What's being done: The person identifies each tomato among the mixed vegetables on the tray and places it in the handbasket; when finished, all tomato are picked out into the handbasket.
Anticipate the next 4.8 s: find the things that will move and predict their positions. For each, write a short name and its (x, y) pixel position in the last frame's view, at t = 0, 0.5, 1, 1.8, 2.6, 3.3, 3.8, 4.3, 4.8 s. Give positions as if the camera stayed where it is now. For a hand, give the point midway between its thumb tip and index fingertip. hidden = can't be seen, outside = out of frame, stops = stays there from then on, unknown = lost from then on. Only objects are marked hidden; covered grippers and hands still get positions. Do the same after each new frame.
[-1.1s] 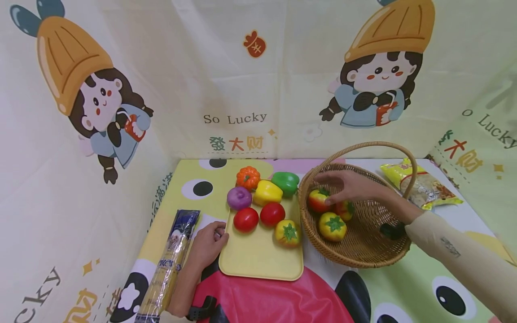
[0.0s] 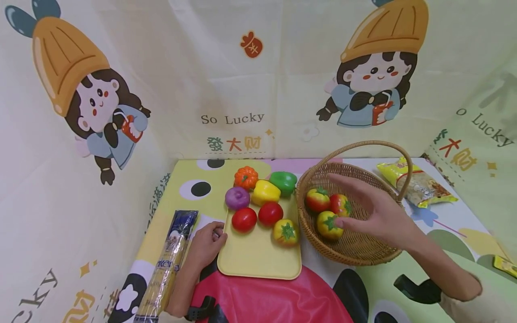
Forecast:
yellow-red tomato with green stem: (285, 232) (285, 232) (285, 232) (285, 232) (285, 232) (280, 235) (280, 234) (279, 235) (275, 238)
right hand: (334, 200) (314, 245) (289, 269) (289, 255) (287, 242) (284, 235) (282, 233) (280, 235) (274, 238)

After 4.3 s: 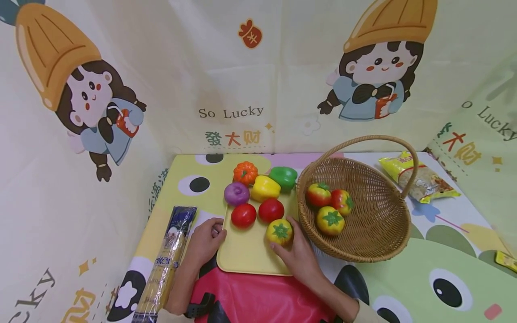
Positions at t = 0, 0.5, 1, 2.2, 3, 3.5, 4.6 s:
yellow-red tomato with green stem: (279, 232) (275, 236) (276, 240) (345, 195) (344, 177) (331, 182) (319, 194)
right hand: (280, 232) (274, 235) (275, 240) (350, 194) (347, 175) (333, 181) (320, 194)

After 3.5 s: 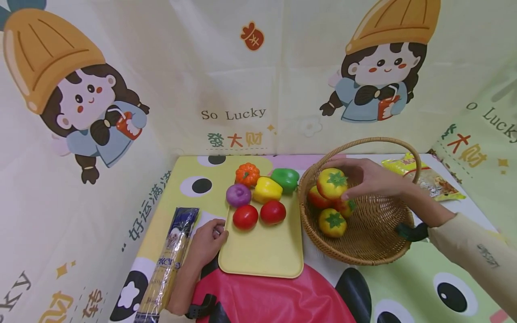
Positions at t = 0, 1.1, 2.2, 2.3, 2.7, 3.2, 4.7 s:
yellow-red tomato with green stem: (332, 184) (321, 196) (316, 202) (316, 204) (315, 207) (314, 208) (317, 214)
right hand: (335, 183) (322, 196) (317, 203) (316, 204) (315, 207) (314, 210) (316, 214)

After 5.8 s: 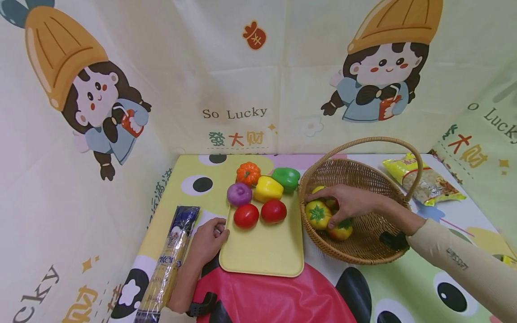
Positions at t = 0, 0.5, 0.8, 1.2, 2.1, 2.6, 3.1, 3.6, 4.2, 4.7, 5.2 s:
right hand: (317, 215) (321, 210) (326, 204) (332, 202) (324, 228) (294, 244) (269, 241) (269, 221) (274, 211) stops

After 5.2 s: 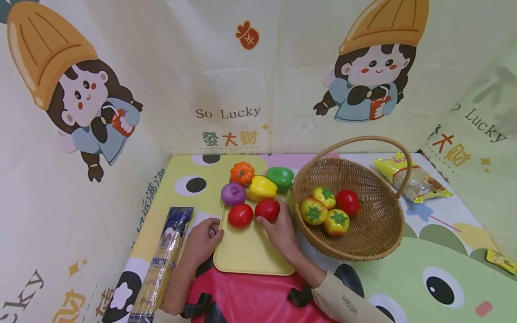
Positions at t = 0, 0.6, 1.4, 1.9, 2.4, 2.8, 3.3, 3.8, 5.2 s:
red tomato: (267, 211) (262, 210) (266, 215) (306, 214) (333, 207) (345, 200) (347, 194) (344, 196) (343, 198)
right hand: (268, 208) (261, 208) (264, 215) (307, 215) (336, 209) (349, 200) (348, 193) (345, 196) (343, 198)

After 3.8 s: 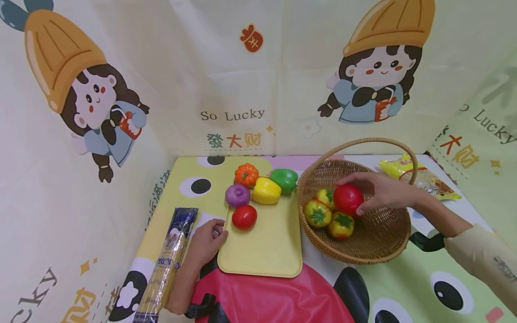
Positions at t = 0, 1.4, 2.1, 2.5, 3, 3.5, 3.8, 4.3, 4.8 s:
right hand: (350, 198) (347, 200) (347, 200) (347, 200) (347, 200) (350, 194) (351, 189) (347, 187) (324, 205)

